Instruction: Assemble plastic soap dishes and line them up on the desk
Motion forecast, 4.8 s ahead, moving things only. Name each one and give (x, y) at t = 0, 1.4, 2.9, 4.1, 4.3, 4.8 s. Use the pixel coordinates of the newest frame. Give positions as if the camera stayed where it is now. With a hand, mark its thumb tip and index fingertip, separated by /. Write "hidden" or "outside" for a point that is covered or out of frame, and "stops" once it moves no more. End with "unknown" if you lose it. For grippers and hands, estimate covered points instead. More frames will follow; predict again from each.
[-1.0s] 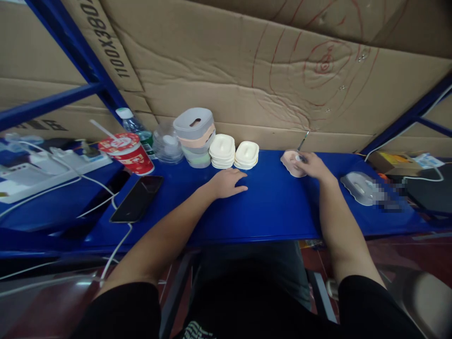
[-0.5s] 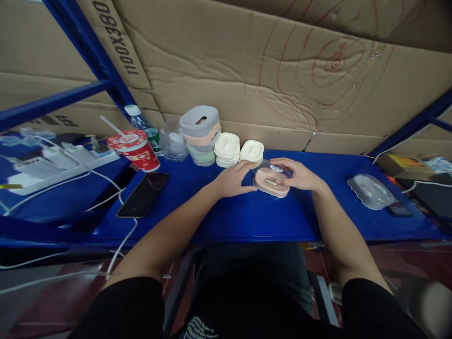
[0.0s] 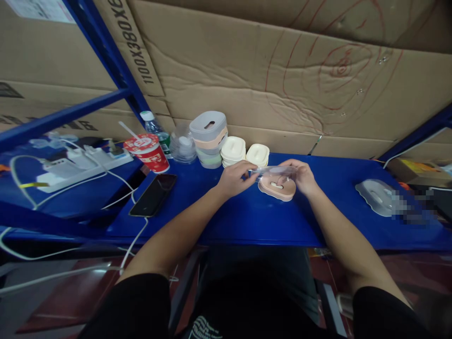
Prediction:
pink slotted soap dish shell: (277, 187) (277, 187) (264, 180) (276, 168) stops
clear plastic lid: (273, 171) (170, 119) (182, 143) stops
cream soap dish tray: hidden (277, 187) (269, 188) (235, 149) stops
left hand: (257, 174)/(258, 169) (143, 127)/(151, 130) (261, 199)/(259, 162) (241, 162)/(233, 153) (241, 161)/(234, 151) (236, 166)/(236, 150)
right hand: (304, 168)/(280, 169) (285, 160)/(282, 158) (266, 197)/(263, 161) (276, 175)/(277, 152) stops

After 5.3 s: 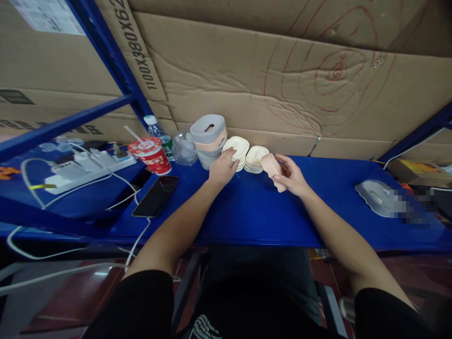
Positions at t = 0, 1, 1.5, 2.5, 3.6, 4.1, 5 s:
pink slotted soap dish shell: (273, 170) (280, 161) (213, 113) (205, 119) stops
grey slotted soap dish shell: (379, 199) (379, 199) (379, 199) (379, 199) (310, 181) (272, 190) (262, 189)
clear plastic lid: (380, 196) (380, 196) (380, 196) (380, 196) (311, 177) (282, 169) (227, 187)
left hand: (236, 161)/(236, 151) (257, 177)/(264, 176) (213, 144)/(213, 137) (205, 148)/(201, 142) (237, 167)/(238, 169) (243, 171)/(241, 169) (228, 172)/(237, 164)
right hand: (273, 178)/(274, 156) (279, 171)/(300, 144) (267, 178)/(274, 153) (290, 161)/(292, 151) (295, 180)/(301, 167) (272, 176)/(275, 164) (264, 179)/(260, 168)

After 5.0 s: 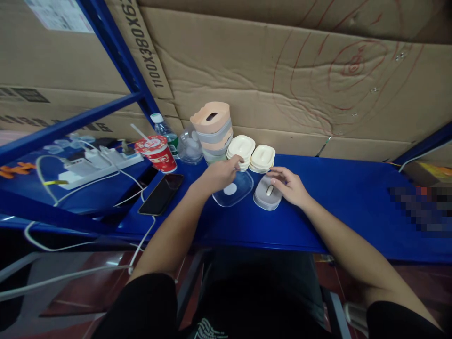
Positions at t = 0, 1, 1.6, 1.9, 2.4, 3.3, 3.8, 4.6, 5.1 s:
grey slotted soap dish shell: (268, 192) (271, 189) (267, 180) (268, 177) (286, 163) (287, 169) (277, 192) (261, 195) (258, 192)
clear plastic lid: (232, 188) (205, 189) stops
cream soap dish tray: (269, 191) (270, 188) (268, 182) (270, 179) (265, 181) (262, 195) (246, 192) (234, 191) (232, 186)
left hand: (233, 172)/(242, 164) (261, 191)/(262, 170) (265, 196)/(261, 162) (261, 195)/(261, 159) (257, 198)/(261, 165) (258, 209)/(257, 196) (250, 190)/(240, 186) (236, 180)/(226, 175) (226, 181)/(216, 186)
right hand: (270, 181)/(266, 169) (275, 206)/(269, 171) (270, 199)/(269, 171) (268, 199)/(273, 162) (291, 181)/(282, 157) (306, 156)/(280, 161) (280, 176)/(284, 184) (271, 185)/(269, 177) (270, 186)/(268, 180)

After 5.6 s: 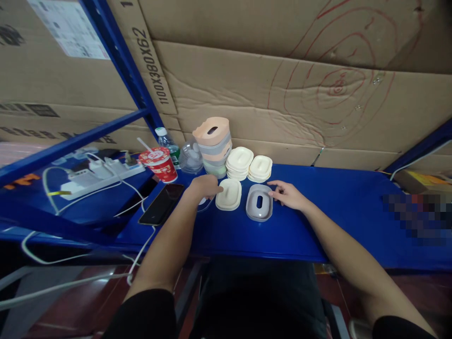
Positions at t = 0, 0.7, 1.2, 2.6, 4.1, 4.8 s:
grey slotted soap dish shell: (259, 202) (259, 202) (259, 202) (294, 173) (296, 170) (265, 200)
cream soap dish tray: (228, 195) (228, 194) (229, 195) (231, 195) (265, 205) (261, 209)
left hand: (219, 191)/(211, 198) (227, 184)/(217, 190) (226, 187)/(216, 191) (243, 197)/(235, 193) (266, 216)/(263, 183) (257, 193)/(260, 186)
right hand: (268, 193)/(266, 185) (265, 195)/(263, 184) (266, 193)/(263, 186) (290, 178)/(289, 178) (308, 163)/(305, 170) (270, 184)/(271, 185)

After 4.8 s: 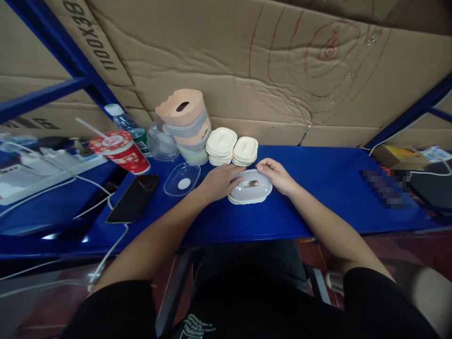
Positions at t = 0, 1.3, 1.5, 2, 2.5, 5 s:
clear plastic lid: (182, 180) (189, 187) (195, 185) (242, 161) (246, 183) (242, 181)
cream soap dish tray: (247, 195) (246, 192) (246, 192) (246, 192) (247, 193) (243, 185)
left hand: (242, 178)/(246, 171) (213, 173)/(198, 175) (208, 177)/(199, 179) (245, 177)/(243, 179) (235, 197)/(236, 167) unknown
right hand: (256, 168)/(257, 169) (252, 182)/(251, 181) (252, 182)/(251, 181) (245, 198)/(253, 151) (257, 203)/(247, 165) (253, 199)/(243, 169)

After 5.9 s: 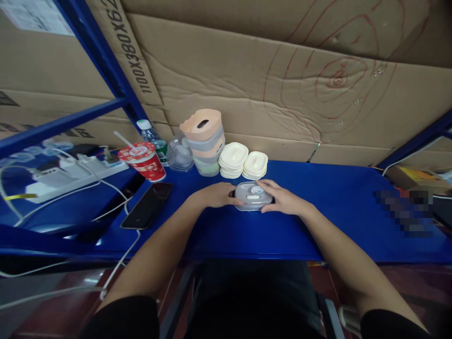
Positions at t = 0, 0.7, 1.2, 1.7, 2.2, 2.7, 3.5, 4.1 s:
cream soap dish tray: (234, 154) (234, 154) (234, 154) (234, 154) (234, 154) (234, 156) (263, 185) (254, 203)
grey slotted soap dish shell: (252, 197) (255, 196) (277, 191) (334, 180) (337, 173) (344, 177) stops
clear plastic lid: (253, 193) (256, 192) (278, 188) (336, 177) (337, 171) (345, 175) stops
cream soap dish tray: (252, 198) (255, 197) (277, 193) (334, 182) (339, 181) (344, 179) stops
left hand: (245, 205)/(234, 203) (244, 201)/(234, 200) (241, 205)/(238, 191) (242, 204)/(240, 189) (242, 202)/(240, 188) (232, 173)/(232, 162) (253, 202)/(250, 192) (206, 152)/(198, 139)
right hand: (261, 214)/(254, 181) (267, 212)/(259, 179) (290, 204)/(279, 178) (332, 187)/(342, 171) (333, 172)/(341, 165) (277, 186)/(274, 176) (283, 178)/(280, 170) (283, 179)/(280, 172)

